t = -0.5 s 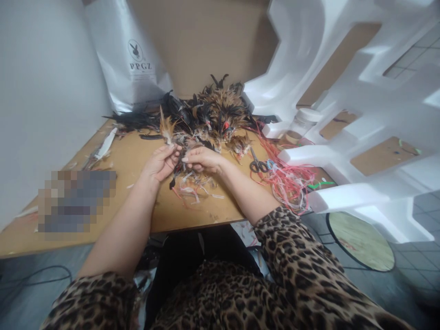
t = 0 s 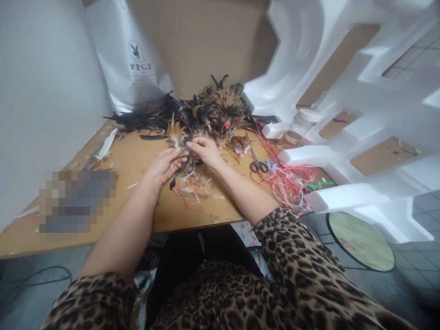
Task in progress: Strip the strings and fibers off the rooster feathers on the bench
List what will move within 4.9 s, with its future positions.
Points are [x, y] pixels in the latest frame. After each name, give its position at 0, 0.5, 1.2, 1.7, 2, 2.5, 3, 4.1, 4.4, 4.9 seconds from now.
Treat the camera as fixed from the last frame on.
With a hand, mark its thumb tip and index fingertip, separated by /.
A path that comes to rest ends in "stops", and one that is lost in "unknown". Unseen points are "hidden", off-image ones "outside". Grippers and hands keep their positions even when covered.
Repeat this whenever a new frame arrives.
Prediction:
small bunch of brown rooster feathers: [176, 137] [181, 137] [178, 135] [170, 134] [170, 136] [170, 138] [174, 139] [171, 136] [178, 140] [184, 141]
right hand: [187, 142]/[192, 147] [186, 145]/[189, 150] [189, 143]/[190, 146] [189, 159]/[196, 161] [198, 159]/[197, 162] [196, 148]/[198, 149] [193, 148]/[193, 150] [192, 145]/[195, 143] [188, 150]/[191, 150] [190, 149]/[193, 152]

